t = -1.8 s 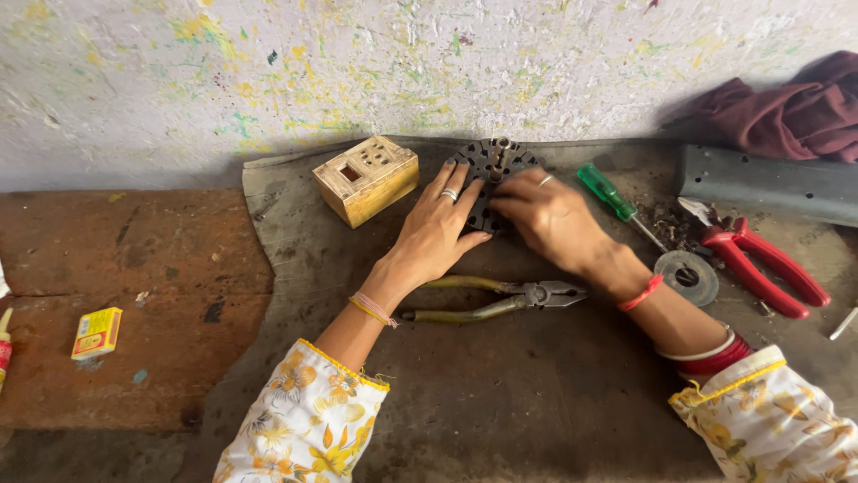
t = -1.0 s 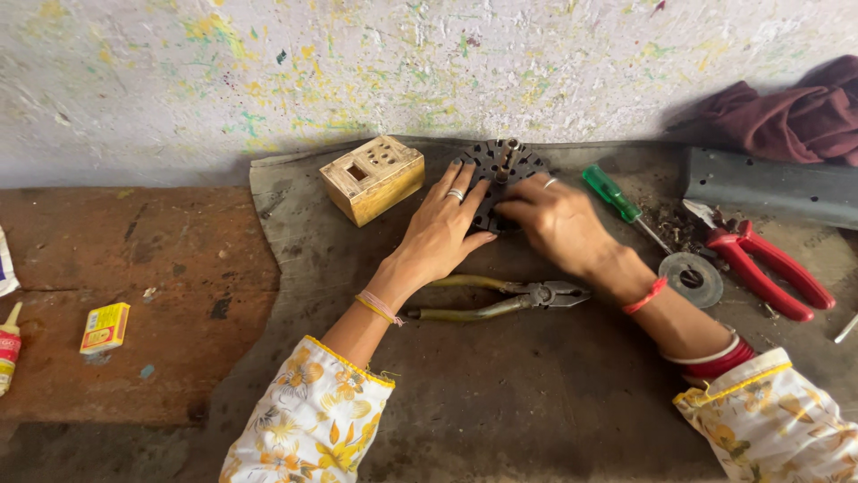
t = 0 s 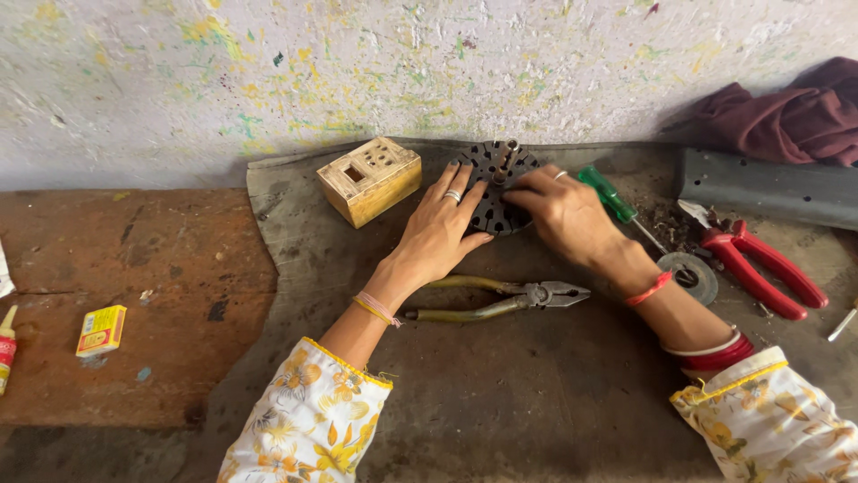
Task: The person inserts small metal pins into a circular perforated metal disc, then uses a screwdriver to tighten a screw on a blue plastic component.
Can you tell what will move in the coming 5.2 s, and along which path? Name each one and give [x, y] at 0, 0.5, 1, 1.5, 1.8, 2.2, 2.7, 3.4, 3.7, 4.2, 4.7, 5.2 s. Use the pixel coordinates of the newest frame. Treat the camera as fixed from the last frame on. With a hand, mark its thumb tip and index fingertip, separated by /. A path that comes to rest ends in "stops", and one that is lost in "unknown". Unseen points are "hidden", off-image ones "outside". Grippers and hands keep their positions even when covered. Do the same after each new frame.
right hand: [537, 210]/[509, 194] [541, 201]/[515, 185] [544, 203]/[518, 187] [537, 202]/[509, 188] [518, 224]/[493, 208] [541, 200]/[512, 183] [538, 202]/[513, 187] [520, 220]/[490, 208] [538, 206]/[508, 192] [533, 210]/[506, 195] [508, 228]/[487, 214] [508, 235]/[487, 222]

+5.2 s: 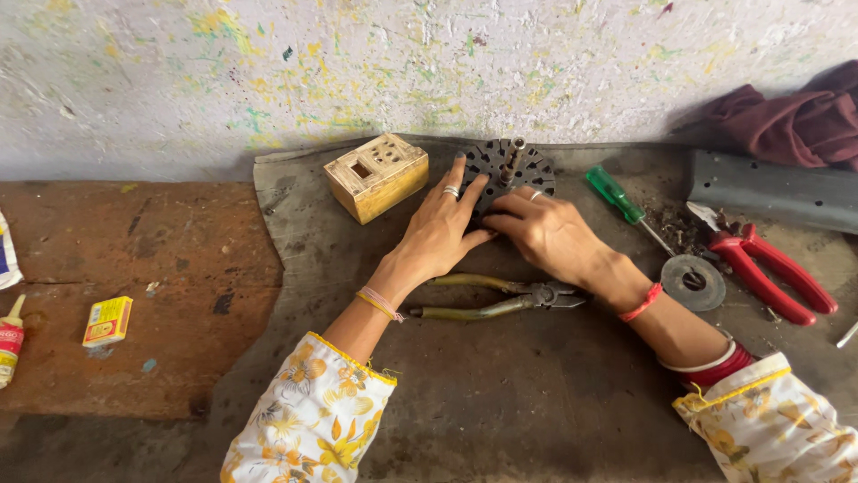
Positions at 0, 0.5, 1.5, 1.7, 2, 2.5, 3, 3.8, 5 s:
right hand: [515, 234]/[493, 220] [512, 231]/[493, 216] [522, 221]/[496, 207] [521, 223]/[496, 207] [537, 213]/[506, 195] [541, 202]/[522, 190] [542, 199]/[523, 190] [508, 238]/[490, 225] [518, 219]/[501, 207]

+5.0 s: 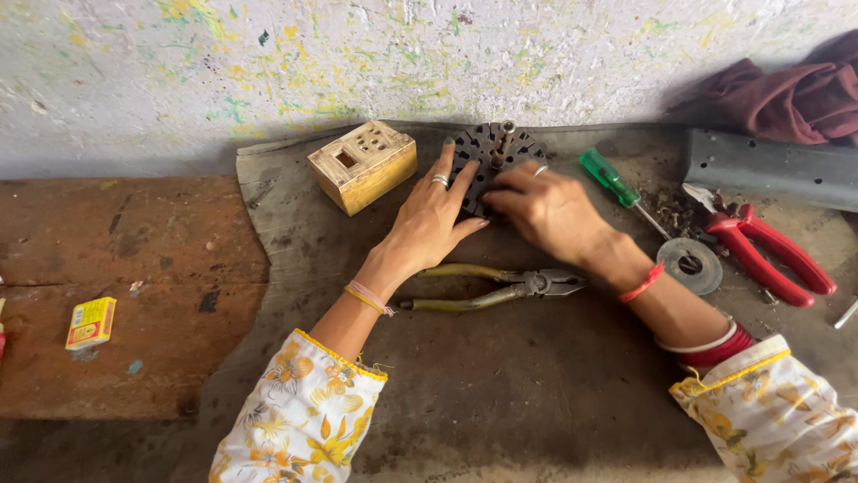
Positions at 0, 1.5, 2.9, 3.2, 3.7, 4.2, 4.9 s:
right hand: [509, 207]/[492, 196] [520, 199]/[498, 186] [530, 193]/[505, 182] [511, 207]/[490, 195] [530, 190]/[506, 177] [534, 183]/[517, 170] [518, 203]/[494, 191]

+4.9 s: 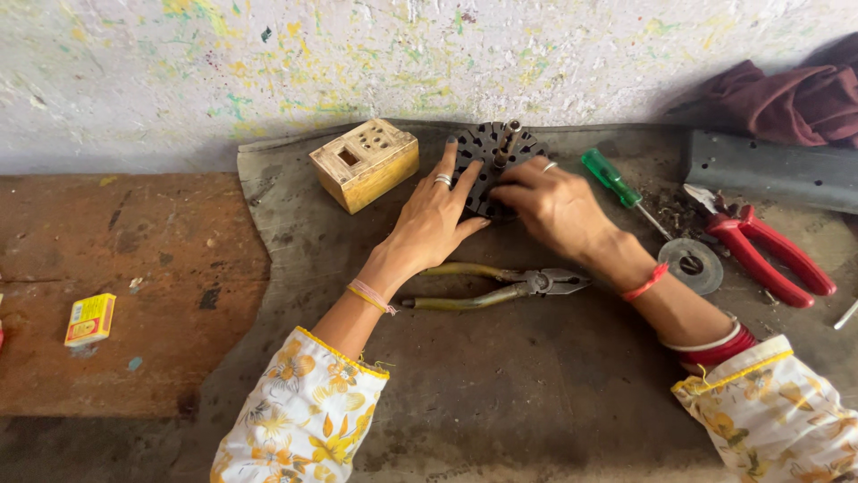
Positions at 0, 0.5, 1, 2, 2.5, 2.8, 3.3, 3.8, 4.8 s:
left hand: [484, 223]/[473, 160] [485, 223]/[475, 161] [482, 221]/[472, 159] [487, 225]/[474, 161] [498, 225]/[459, 141] [471, 213]/[454, 135] [478, 219]/[460, 152] [478, 219]/[463, 155] [482, 219]/[466, 155]
right hand: [519, 203]/[495, 190] [535, 189]/[511, 175] [543, 186]/[516, 169] [551, 179]/[527, 164] [542, 186]/[520, 172] [514, 213]/[493, 202] [511, 211]/[483, 197] [517, 207]/[483, 194] [535, 183]/[518, 169]

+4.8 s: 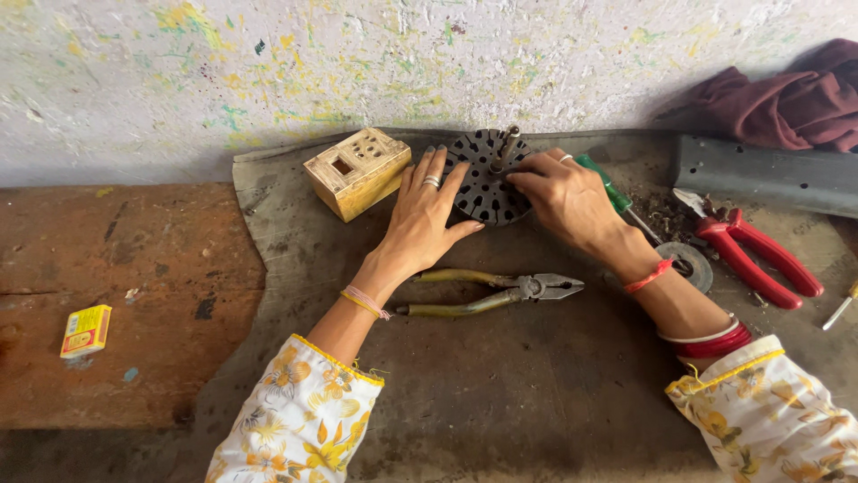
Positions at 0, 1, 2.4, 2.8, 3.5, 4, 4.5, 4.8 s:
right hand: [530, 190]/[513, 177] [520, 203]/[497, 191] [533, 188]/[519, 177] [524, 200]/[504, 187] [534, 186]/[519, 175] [534, 183]/[522, 173] [526, 189]/[517, 176] [491, 225]/[482, 210]

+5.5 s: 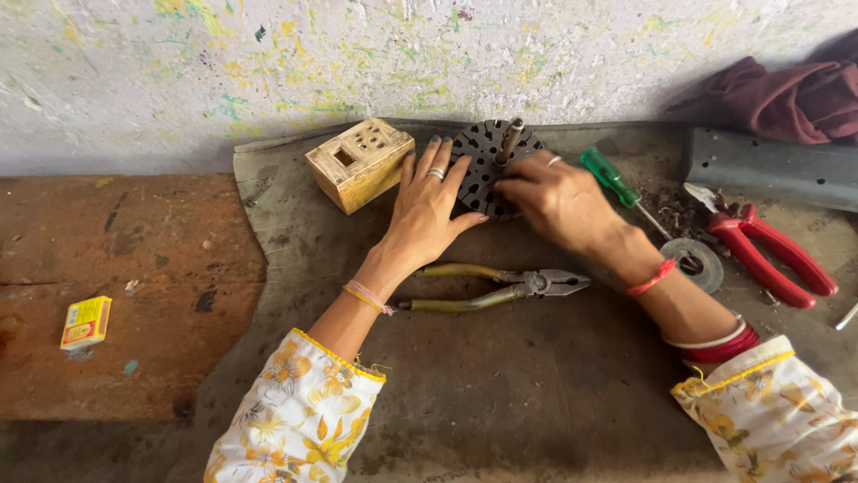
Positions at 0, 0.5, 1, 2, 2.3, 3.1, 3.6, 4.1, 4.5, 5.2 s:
right hand: [519, 195]/[500, 184] [512, 209]/[492, 196] [501, 222]/[484, 208] [529, 188]/[512, 173] [505, 214]/[489, 201] [532, 186]/[516, 173] [527, 185]/[515, 173] [527, 190]/[513, 179] [501, 215]/[488, 202] [535, 194]/[508, 178]

